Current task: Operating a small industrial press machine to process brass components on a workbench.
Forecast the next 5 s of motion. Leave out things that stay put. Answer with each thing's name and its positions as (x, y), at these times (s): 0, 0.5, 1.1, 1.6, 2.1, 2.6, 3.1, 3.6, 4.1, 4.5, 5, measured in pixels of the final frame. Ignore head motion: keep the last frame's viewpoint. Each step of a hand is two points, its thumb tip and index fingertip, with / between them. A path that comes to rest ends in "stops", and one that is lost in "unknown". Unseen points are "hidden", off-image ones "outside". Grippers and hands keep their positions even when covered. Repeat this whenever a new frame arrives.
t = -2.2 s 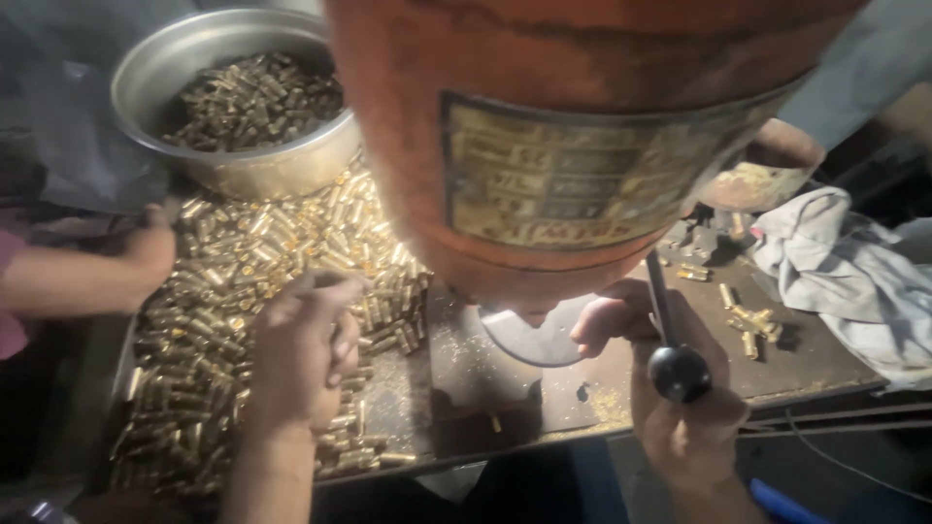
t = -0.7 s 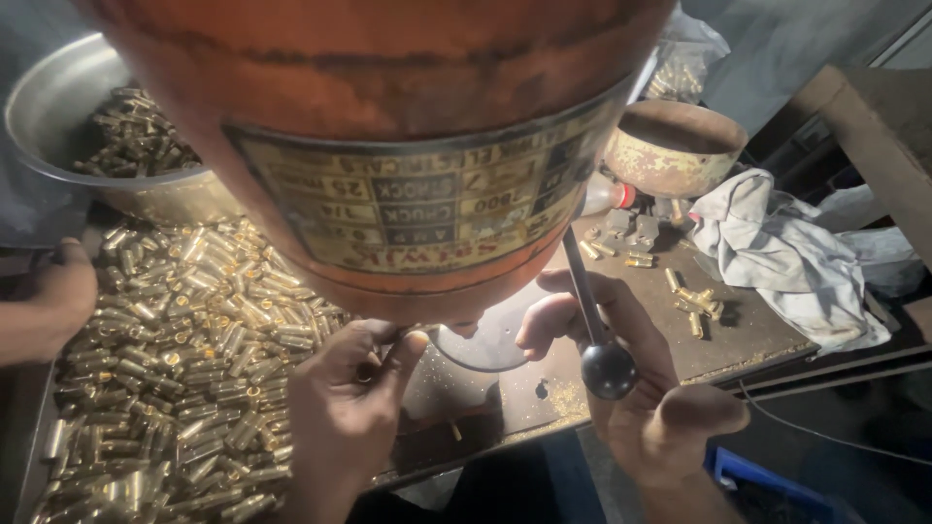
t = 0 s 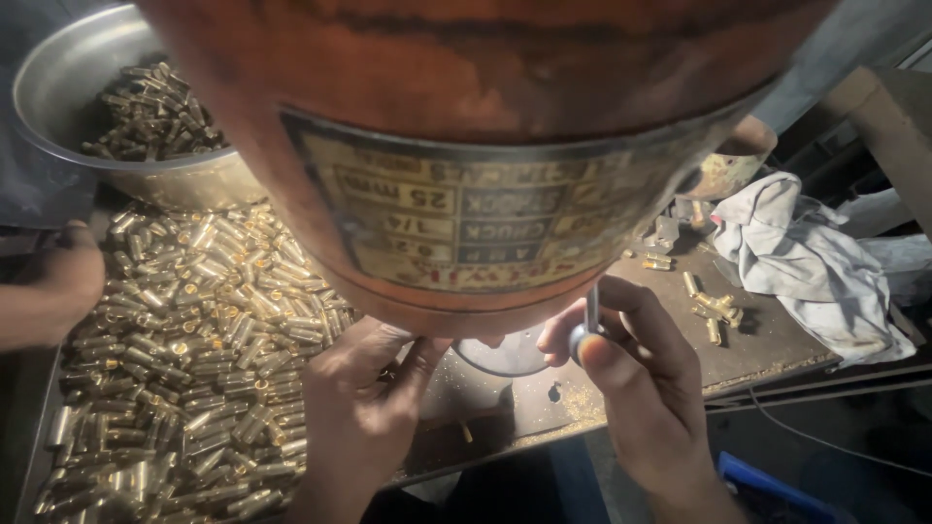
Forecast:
press lever with black ball knob: (590, 333) (639, 361) (635, 360) (635, 361) (597, 350) (632, 366) (631, 358) (637, 358) (639, 358) (635, 361) (592, 334)
handful of brass sleeves: (387, 373) (302, 362) (345, 359) (381, 356) (376, 366) (371, 377) (360, 369) (348, 361) (337, 354) (385, 367) hidden
left hand: (438, 335)/(432, 310) (332, 312)/(337, 314) (361, 322)/(362, 290) (422, 343)/(421, 335) (434, 344)/(431, 320) (427, 345)/(422, 327) (380, 336)/(373, 319) (379, 374)/(376, 339) (387, 343)/(382, 332) (434, 339)/(431, 321) (431, 347)/(430, 321)
right hand: (596, 344)/(570, 294) (726, 410)/(572, 284) (721, 405)/(564, 292) (752, 433)/(562, 298) (615, 367)/(565, 299) (657, 395)/(579, 294) (701, 415)/(581, 283) (706, 405)/(580, 279) (738, 426)/(573, 283) (737, 432)/(570, 289) (602, 349)/(577, 290)

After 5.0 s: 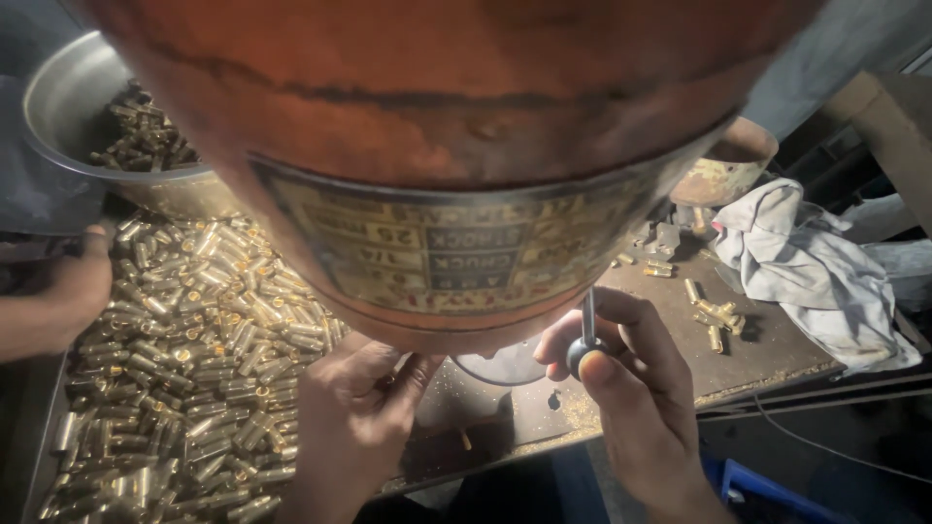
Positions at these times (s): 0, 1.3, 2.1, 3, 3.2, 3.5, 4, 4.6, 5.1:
press lever with black ball knob: (588, 344) (624, 369) (629, 373) (586, 349) (578, 342) (628, 378) (632, 371) (626, 374) (624, 374)
handful of brass sleeves: hidden (340, 375) (391, 367) (381, 378) (379, 380) (375, 384) (383, 375) (391, 365) (383, 378)
left hand: (431, 355)/(429, 330) (394, 379)/(387, 329) (438, 348)/(426, 344) (436, 352)/(433, 337) (433, 355)/(433, 339) (435, 355)/(427, 341) (366, 367)/(367, 351) (396, 361)/(394, 353) (432, 348)/(425, 341)
right hand: (598, 359)/(575, 300) (683, 424)/(573, 299) (719, 435)/(578, 292) (598, 369)/(571, 306) (587, 361)/(568, 304) (654, 414)/(574, 307) (686, 430)/(582, 302) (692, 434)/(574, 305) (687, 426)/(572, 307)

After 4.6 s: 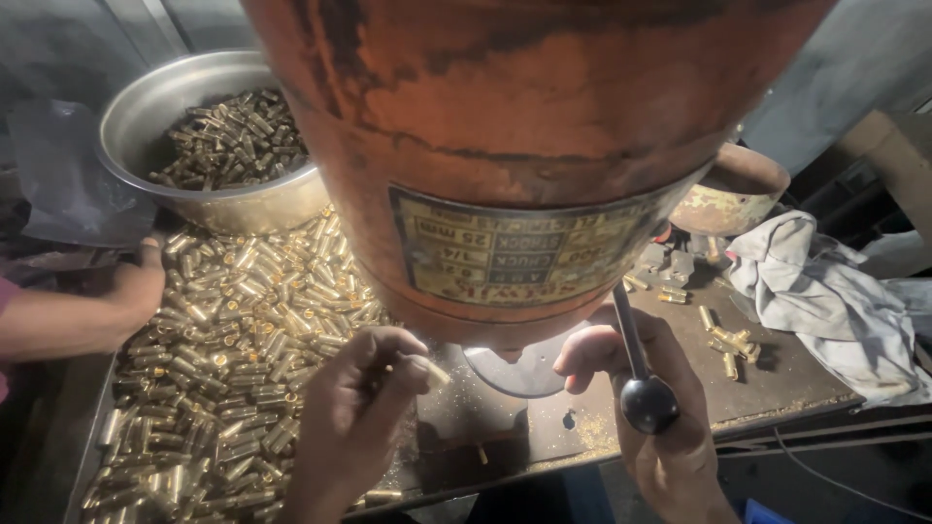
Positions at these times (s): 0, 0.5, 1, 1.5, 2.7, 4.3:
press lever with black ball knob: (644, 386) (641, 385) (593, 350) (644, 382) (647, 382) (602, 357)
handful of brass sleeves: (419, 370) (413, 381) (407, 383) (344, 371) (360, 363) (412, 376)
left hand: (424, 367)/(422, 360) (459, 355)/(452, 348) (460, 361)/(455, 346) (366, 327)/(372, 327) (405, 350)/(405, 347) (457, 357)/(453, 349)
right hand: (704, 441)/(594, 320) (700, 432)/(592, 322) (604, 368)/(591, 316) (707, 438)/(596, 318) (728, 444)/(584, 312) (609, 372)/(584, 317)

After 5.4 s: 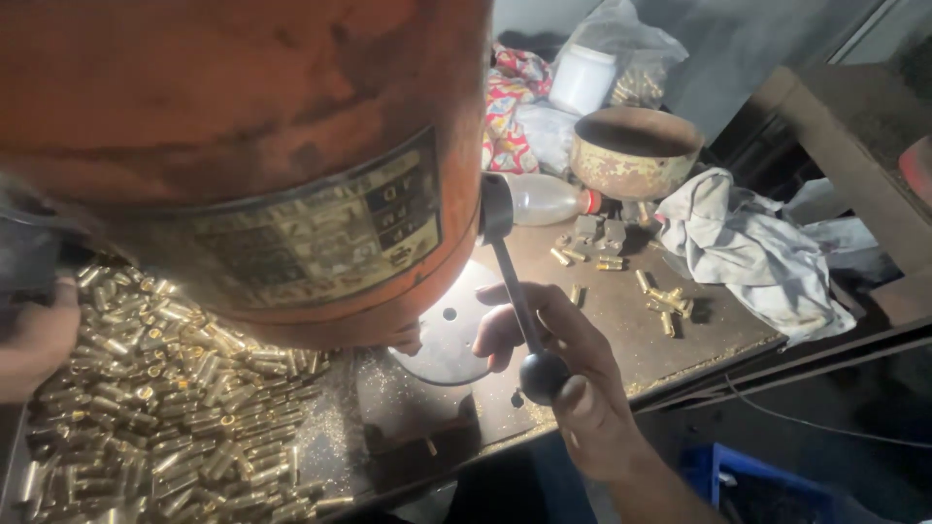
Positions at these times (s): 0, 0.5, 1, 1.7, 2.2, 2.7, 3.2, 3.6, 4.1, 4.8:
press lever with black ball knob: (536, 358) (533, 350) (545, 367) (554, 378) (548, 386) (556, 380) (562, 384) (536, 367) (563, 383) (565, 382)
small brass sleeve: hidden hidden hidden hidden hidden (357, 386) (396, 375) (400, 373) (390, 377) hidden
right hand: (583, 389)/(492, 298) (578, 378)/(488, 297) (599, 405)/(493, 308) (603, 431)/(501, 318) (602, 438)/(494, 321) (616, 404)/(504, 319) (633, 423)/(501, 320) (547, 378)/(516, 312) (622, 416)/(507, 318) (628, 420)/(502, 318)

